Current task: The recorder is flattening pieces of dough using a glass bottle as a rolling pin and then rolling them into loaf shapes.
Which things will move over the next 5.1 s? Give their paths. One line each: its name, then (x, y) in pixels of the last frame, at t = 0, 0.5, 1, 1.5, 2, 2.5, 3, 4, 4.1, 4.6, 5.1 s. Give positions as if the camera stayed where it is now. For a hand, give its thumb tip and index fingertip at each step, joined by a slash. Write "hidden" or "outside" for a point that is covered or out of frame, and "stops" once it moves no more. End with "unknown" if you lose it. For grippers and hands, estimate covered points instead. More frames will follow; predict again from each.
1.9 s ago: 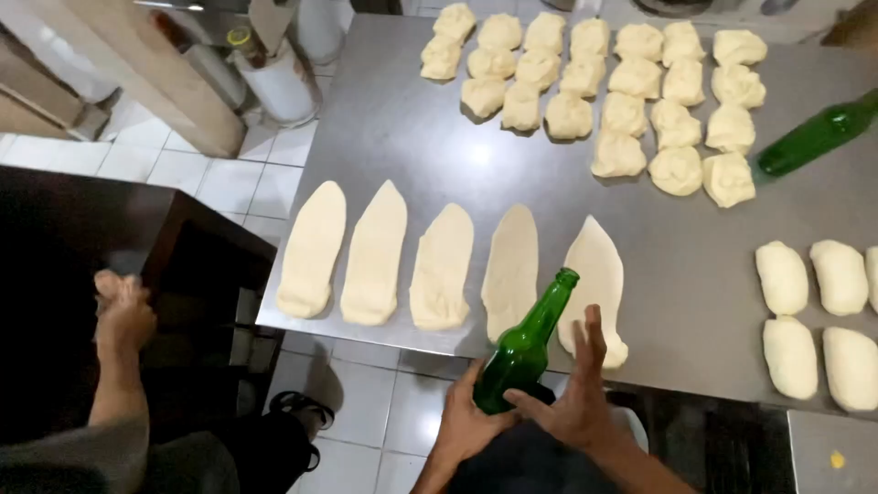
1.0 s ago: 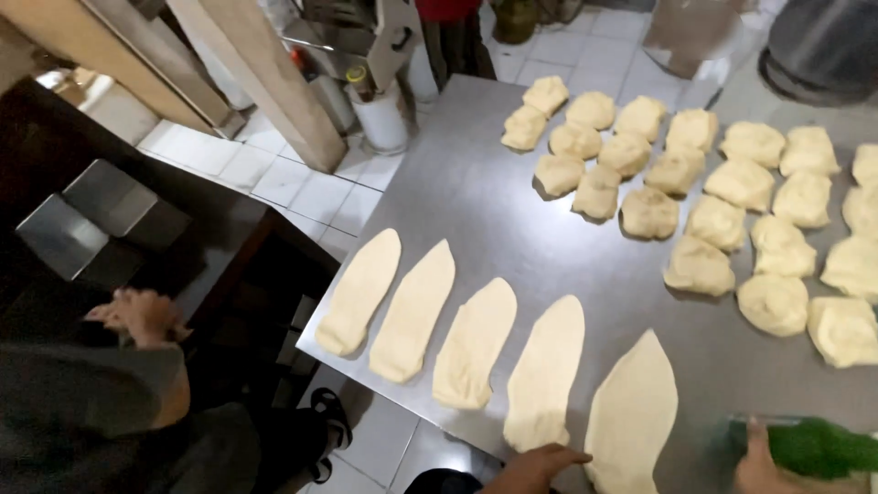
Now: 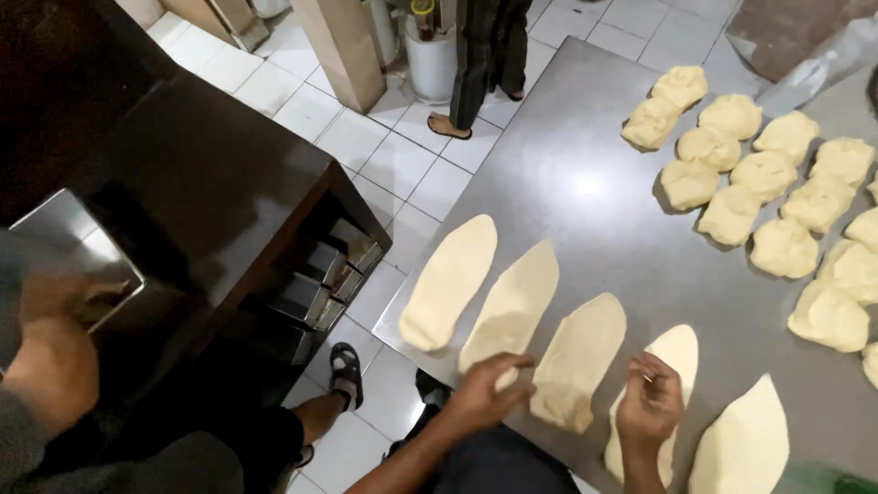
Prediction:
green glass bottle: outside outside outside outside outside (872, 420) (660, 404) hidden hidden hidden hidden
dough piece with rounded tip: (449, 281) (451, 263) (454, 259) (448, 262) (447, 260) (447, 260) (447, 260) (447, 260) (444, 263) (449, 260) hidden
left hand: (531, 390)/(532, 358) (407, 339)/(422, 297) (409, 303)/(418, 287) (412, 323)/(429, 286) (556, 352)/(568, 327) (865, 461)/(852, 392) (687, 460)/(645, 407) (412, 359)/(407, 323) (414, 342)/(411, 307) (405, 270)/(407, 245) (383, 168)/(391, 158)
right hand: (632, 364)/(641, 353) (425, 347)/(429, 313) (435, 316)/(434, 298) (431, 327)/(449, 307) outside (834, 453)/(865, 398) (755, 447)/(747, 364) unknown

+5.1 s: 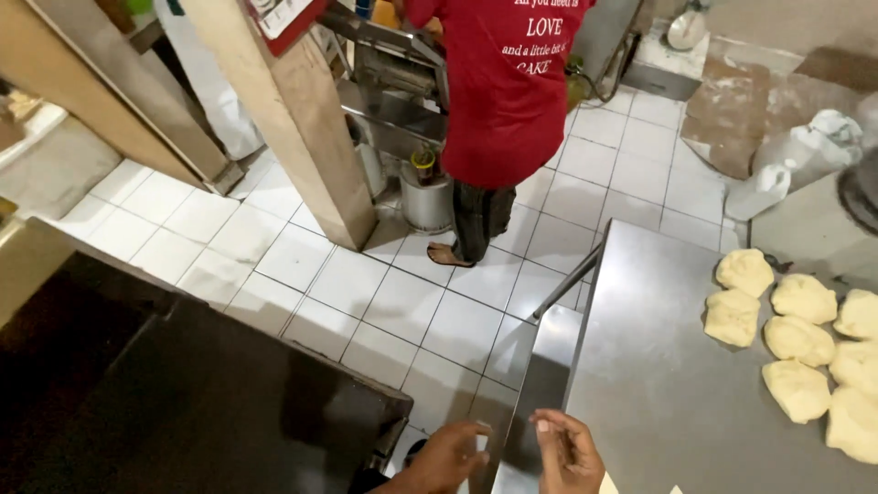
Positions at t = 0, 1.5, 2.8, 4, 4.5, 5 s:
left hand: (487, 456)/(490, 432) (450, 325)/(450, 317) outside outside outside outside
right hand: (546, 425)/(549, 416) (440, 193)/(438, 193) outside outside outside outside

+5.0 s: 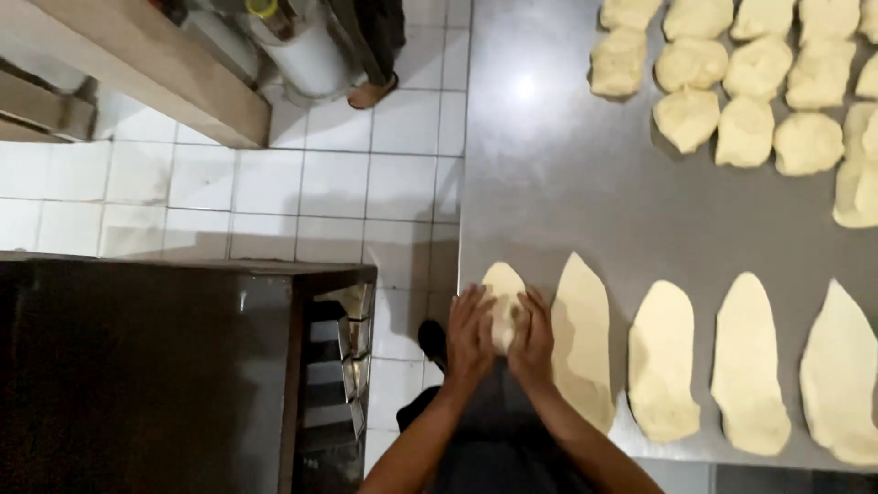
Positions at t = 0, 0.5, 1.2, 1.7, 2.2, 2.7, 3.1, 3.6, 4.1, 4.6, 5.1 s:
dough piece with rounded tip: (502, 307) (502, 298) (498, 298) (503, 269) (499, 258) (487, 261) (489, 262) (493, 256) (486, 263) (499, 228) outside
left hand: (489, 323)/(493, 305) (492, 301)/(497, 289) (493, 312)/(490, 296) (477, 256)/(487, 249) (469, 246)/(477, 231) (479, 262)/(472, 245) (477, 263)/(471, 246) (472, 263)/(463, 242) (480, 269)/(452, 240) (488, 287)/(452, 264) (488, 301)/(453, 281)
right hand: (522, 318)/(520, 301) (523, 294)/(518, 282) (521, 305)/(515, 298) (538, 246)/(525, 242) (529, 235)/(519, 223) (499, 259)/(501, 254) (494, 252)/(498, 253) (503, 244)/(501, 228) (494, 284)/(485, 249) (495, 214)/(482, 202) outside

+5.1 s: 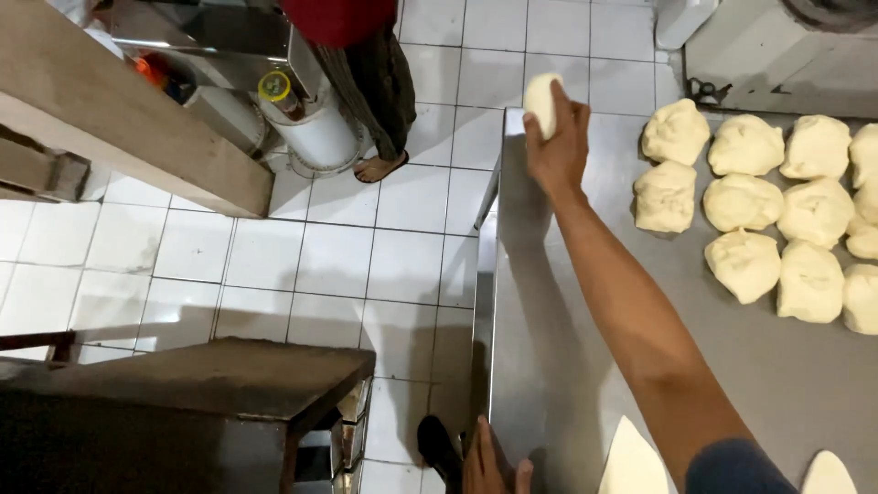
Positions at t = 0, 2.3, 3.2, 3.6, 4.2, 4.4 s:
dough piece with rounded tip: (542, 104) (533, 159) stops
dough piece with pointed tip: (632, 462) outside outside outside (638, 462) (633, 430)
left hand: (522, 457)/(478, 423) outside outside outside outside/(653, 470) (610, 410)/(620, 400)

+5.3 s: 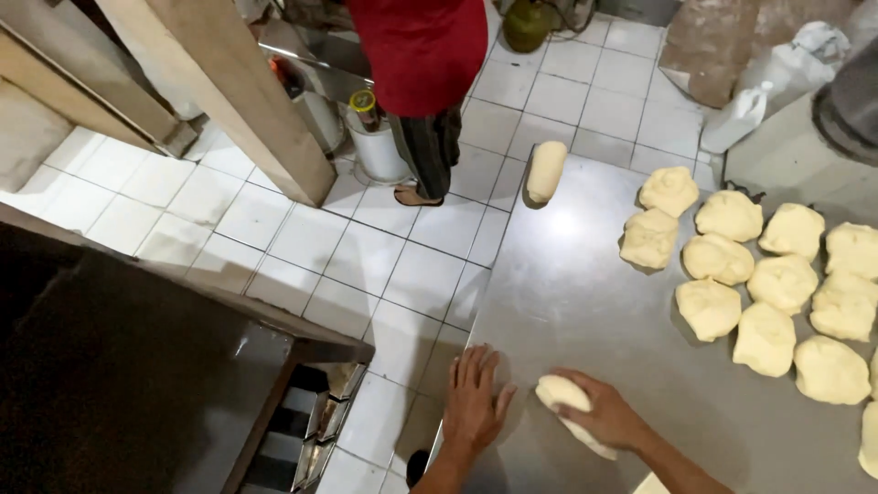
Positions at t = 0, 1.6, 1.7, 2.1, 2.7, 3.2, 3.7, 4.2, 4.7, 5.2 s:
dough piece with pointed tip: (573, 410) (580, 183) stops
left hand: (511, 387)/(494, 354) outside outside outside outside outside outside outside outside (685, 493)/(681, 475)
right hand: (558, 410)/(552, 374) outside unknown

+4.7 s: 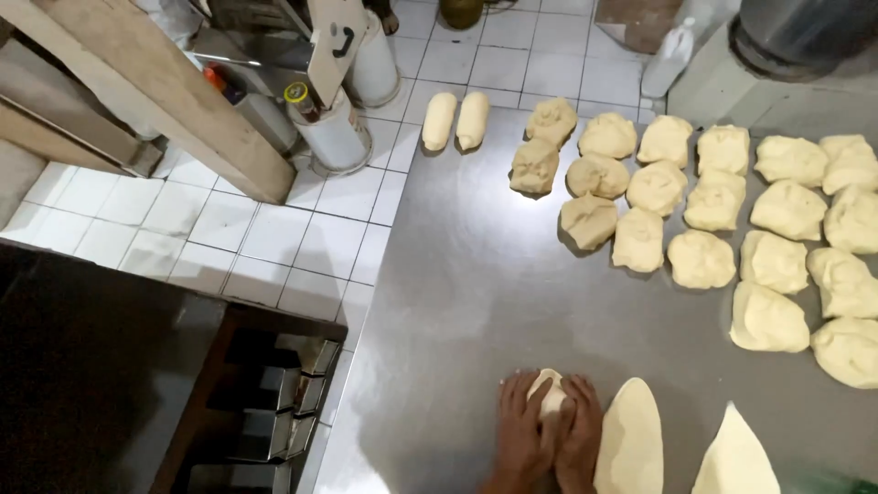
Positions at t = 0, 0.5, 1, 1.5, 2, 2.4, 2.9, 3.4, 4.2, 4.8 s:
short wide dough piece: (549, 392) (560, 382) (532, 375) (503, 317) (431, 195) (425, 186) (430, 192) stops
long narrow dough piece: (631, 442) (631, 442) (631, 442) (631, 442) (631, 442) (631, 442) (631, 442) (629, 487) (625, 442) (637, 438)
left hand: (553, 407)/(546, 378) (556, 370)/(556, 357) (430, 357)/(407, 327) (391, 347)/(369, 322) (393, 343)/(377, 319) (391, 341)/(374, 319) (428, 382)/(417, 354) outside outside (642, 460)/(635, 426)
right hand: (575, 396)/(570, 380) (580, 361)/(568, 348) (523, 410)/(515, 356) (497, 294)/(491, 290) (407, 173)/(442, 152) (398, 202)/(421, 169) (458, 438)/(458, 412) outside outside (686, 467)/(680, 439)

